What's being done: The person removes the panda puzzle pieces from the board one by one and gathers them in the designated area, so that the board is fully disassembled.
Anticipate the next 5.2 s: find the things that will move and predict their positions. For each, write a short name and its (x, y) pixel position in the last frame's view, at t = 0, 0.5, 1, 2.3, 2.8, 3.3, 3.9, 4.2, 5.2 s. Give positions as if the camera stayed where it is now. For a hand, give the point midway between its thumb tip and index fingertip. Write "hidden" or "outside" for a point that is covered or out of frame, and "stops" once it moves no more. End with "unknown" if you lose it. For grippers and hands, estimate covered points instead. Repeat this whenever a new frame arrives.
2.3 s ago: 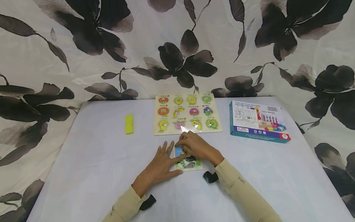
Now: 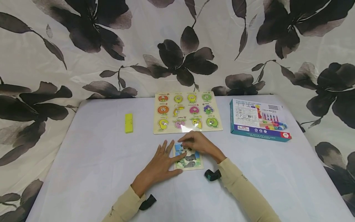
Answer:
blue sky corner puzzle piece: (179, 147) (203, 142) (209, 144) hidden hidden hidden hidden hidden hidden
right hand: (176, 143) (199, 138) (205, 140) (178, 144) (177, 148) (177, 148) (179, 145) stops

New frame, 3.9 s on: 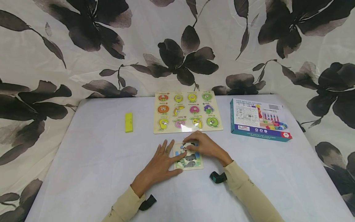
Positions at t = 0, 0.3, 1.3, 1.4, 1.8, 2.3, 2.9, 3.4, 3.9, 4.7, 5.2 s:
panda face puzzle piece: (187, 146) (187, 146) (187, 147) (187, 147) (187, 146) (194, 141) (218, 141) (222, 142) stops
right hand: (180, 145) (181, 144) (182, 145) (182, 144) (182, 143) (192, 138) (215, 137) (219, 138) (217, 140) (211, 136) (191, 144)

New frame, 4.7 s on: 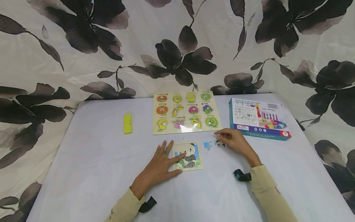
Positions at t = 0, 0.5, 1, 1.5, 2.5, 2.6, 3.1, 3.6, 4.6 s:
panda ear and sky corner puzzle piece: (194, 147) (194, 147) (194, 148) (194, 147) (193, 147) (193, 147) (200, 143) (221, 140) (233, 144)
right hand: (210, 136) (190, 145) (187, 149) (186, 150) (187, 147) (187, 147) (195, 141) (216, 139) (229, 143)

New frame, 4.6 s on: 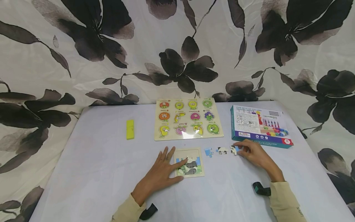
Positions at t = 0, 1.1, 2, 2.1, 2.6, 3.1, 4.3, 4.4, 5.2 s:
blue and green bamboo puzzle piece: (180, 162) (180, 162) (180, 162) (180, 162) (180, 160) (180, 160) (180, 159) (181, 159) (210, 156)
right hand: (230, 149) (225, 146) (179, 154) (177, 156) (175, 157) (175, 157) (176, 156) (177, 155) (206, 153)

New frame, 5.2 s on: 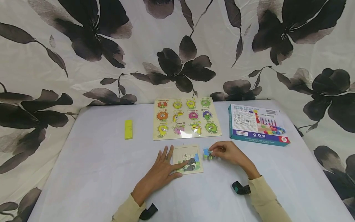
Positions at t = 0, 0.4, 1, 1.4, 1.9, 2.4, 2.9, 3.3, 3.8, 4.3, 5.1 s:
blue and green bamboo puzzle piece: (208, 155) (211, 160) stops
right hand: (205, 152) (207, 159) (207, 159) (207, 159) (207, 157) (188, 151) (183, 153) stops

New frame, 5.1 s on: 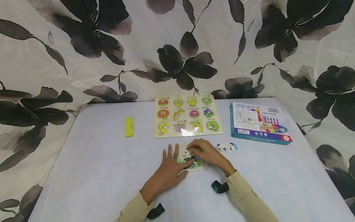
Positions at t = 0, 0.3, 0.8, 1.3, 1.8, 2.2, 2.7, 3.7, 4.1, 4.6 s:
black and white panda body puzzle piece: (188, 155) (187, 156) (188, 155) (192, 150) (217, 152) (225, 159) (226, 160) (225, 161) hidden hidden
right hand: (184, 149) (183, 152) (184, 151) (189, 146) (214, 150) (222, 155) (222, 156) (217, 150) (196, 148) (188, 153)

